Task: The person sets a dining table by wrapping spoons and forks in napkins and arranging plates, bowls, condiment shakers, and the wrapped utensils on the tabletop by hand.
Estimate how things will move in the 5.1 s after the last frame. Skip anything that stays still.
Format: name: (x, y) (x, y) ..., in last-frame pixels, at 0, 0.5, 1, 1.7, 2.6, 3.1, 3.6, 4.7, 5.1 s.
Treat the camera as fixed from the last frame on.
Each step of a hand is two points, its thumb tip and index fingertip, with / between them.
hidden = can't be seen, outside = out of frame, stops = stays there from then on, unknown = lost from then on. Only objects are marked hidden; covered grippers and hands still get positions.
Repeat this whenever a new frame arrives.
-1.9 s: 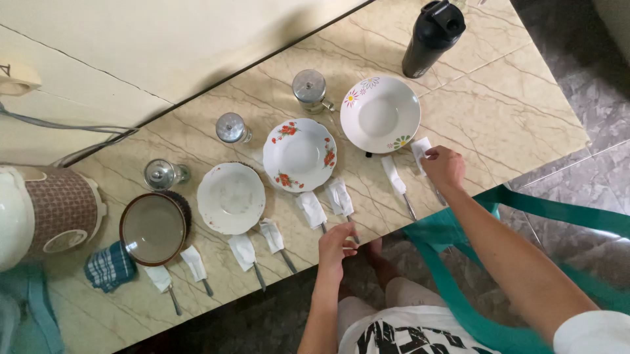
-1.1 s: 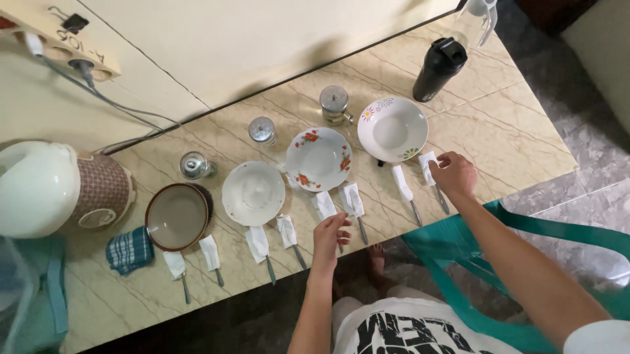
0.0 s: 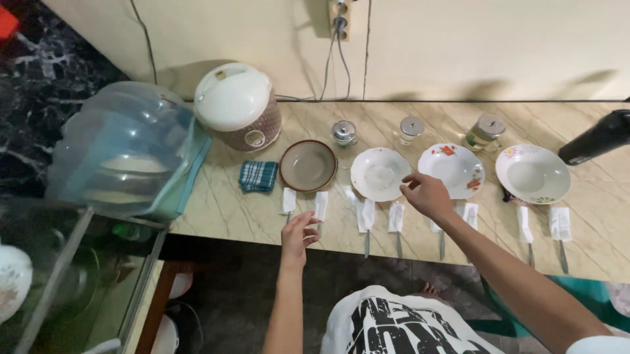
left hand: (307, 216)/(313, 214) (262, 250)/(267, 246) (250, 290)/(252, 283) (262, 306)/(264, 300) outside outside outside outside outside
right hand: (403, 188)/(406, 181) (345, 196)/(345, 189) (305, 201)/(303, 198) (277, 221)/(275, 219) (192, 335)/(190, 331) outside outside outside outside

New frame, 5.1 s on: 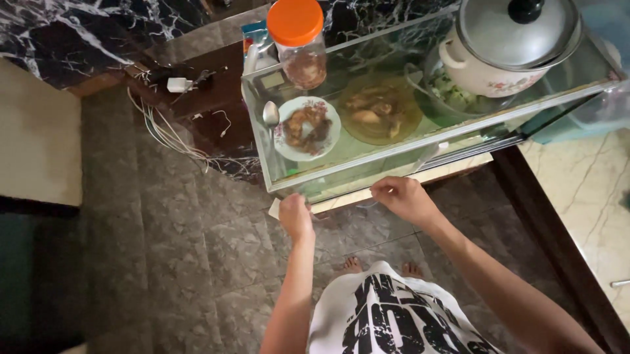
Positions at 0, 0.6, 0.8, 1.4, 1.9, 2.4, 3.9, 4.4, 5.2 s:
bare metal spoon: (271, 124) (286, 106) (286, 108) (292, 108) (285, 97) (276, 95) (269, 123) stops
sliding glass cabinet door: (354, 179) (354, 179) (354, 179) (354, 179) (354, 179) (354, 179) (354, 179) (347, 190) (359, 178)
left hand: (299, 198)/(298, 195) (310, 188)/(309, 183) (309, 188)/(309, 182) (266, 172)/(262, 164) (268, 160)/(262, 152) (252, 175)/(247, 169) (312, 210)/(302, 207) (311, 209)/(299, 207) (335, 184)/(325, 183)
right hand: (375, 193)/(374, 189) (277, 124)/(286, 121) (275, 123)/(285, 120) (279, 119)/(282, 117) (274, 108)/(277, 106) (272, 116)/(280, 113) (343, 199)/(345, 197) (416, 167)/(419, 168) (483, 132)/(487, 138)

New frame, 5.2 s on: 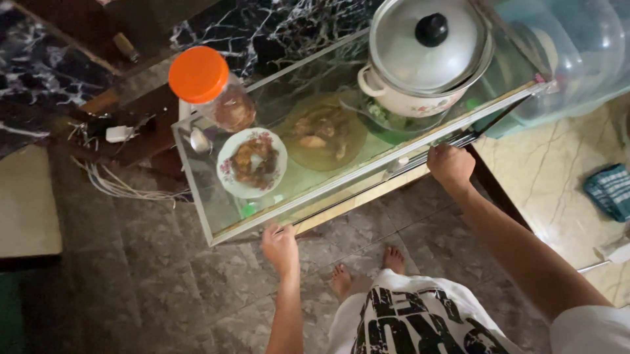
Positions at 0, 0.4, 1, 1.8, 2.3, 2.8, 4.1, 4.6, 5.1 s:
sliding glass cabinet door: (315, 209) (312, 216) (328, 200) (390, 176) (405, 172) (385, 165) stops
left hand: (287, 225)/(277, 225) (287, 235)/(278, 235) (302, 223)/(297, 223) (352, 202)/(344, 200) (375, 201)/(364, 198) (366, 201)/(360, 195) (277, 246)/(284, 242) (257, 264)/(265, 261) (260, 283)/(268, 280)
right hand: (432, 148)/(438, 152) (427, 150)/(435, 150) (430, 143)/(436, 143) (482, 133)/(484, 132) (482, 152)/(488, 146) (455, 169)/(461, 174) (361, 236)/(358, 235) (333, 269)/(332, 269) (334, 306)/(334, 307)

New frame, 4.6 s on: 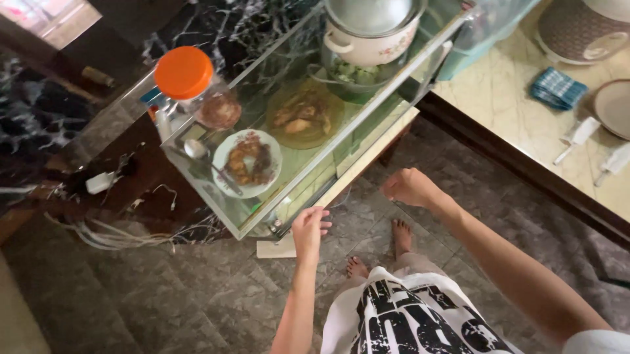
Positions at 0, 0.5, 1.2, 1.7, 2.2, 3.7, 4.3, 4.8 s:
left hand: (318, 210)/(323, 208) (325, 227)/(330, 225) (318, 244)/(323, 241) (312, 244)/(317, 240) (264, 266)/(270, 260) (236, 291)/(240, 283) (237, 285)/(240, 278) (257, 259)/(260, 253)
right hand: (389, 190)/(387, 193) (400, 221)/(400, 224) (398, 240)/(396, 243) (386, 238)/(384, 239) (306, 234)/(303, 225) (298, 180)/(296, 188) (292, 181)/(293, 188) (316, 211)/(319, 214)

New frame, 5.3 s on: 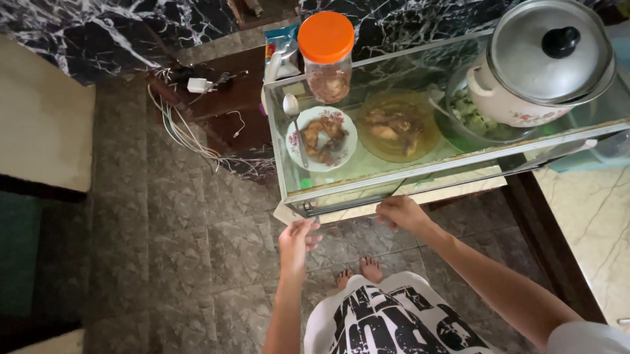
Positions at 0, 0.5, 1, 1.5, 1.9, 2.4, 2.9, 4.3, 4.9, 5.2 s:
left hand: (306, 222)/(311, 221) (325, 230)/(331, 227) (371, 228)/(376, 226) (450, 288)/(455, 290) outside outside outside outside outside outside
right hand: (380, 208)/(379, 214) (394, 216)/(394, 219) (459, 245)/(455, 247) outside outside outside outside outside outside outside

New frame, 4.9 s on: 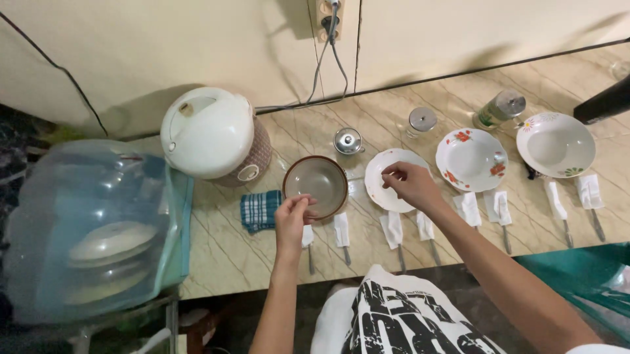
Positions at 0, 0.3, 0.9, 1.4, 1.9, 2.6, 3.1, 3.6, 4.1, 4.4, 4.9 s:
left hand: (304, 199)/(308, 195) (291, 193)/(297, 190) (282, 193)/(288, 191) (283, 187)/(287, 185) (286, 186)/(292, 183) (290, 182)/(295, 181) (293, 189)/(297, 187) (290, 190)/(295, 188) (287, 192)/(293, 191) (284, 194)/(289, 192) (278, 197)/(282, 196)
right hand: (386, 177)/(386, 176) (371, 166)/(372, 159) (352, 155)/(353, 147) (339, 140)/(340, 132) (340, 143)/(342, 133) (335, 147)/(329, 121) (336, 145)/(326, 124) (332, 149)/(324, 129) (331, 154)/(330, 129) (328, 152)/(324, 124) (333, 172)/(340, 170)

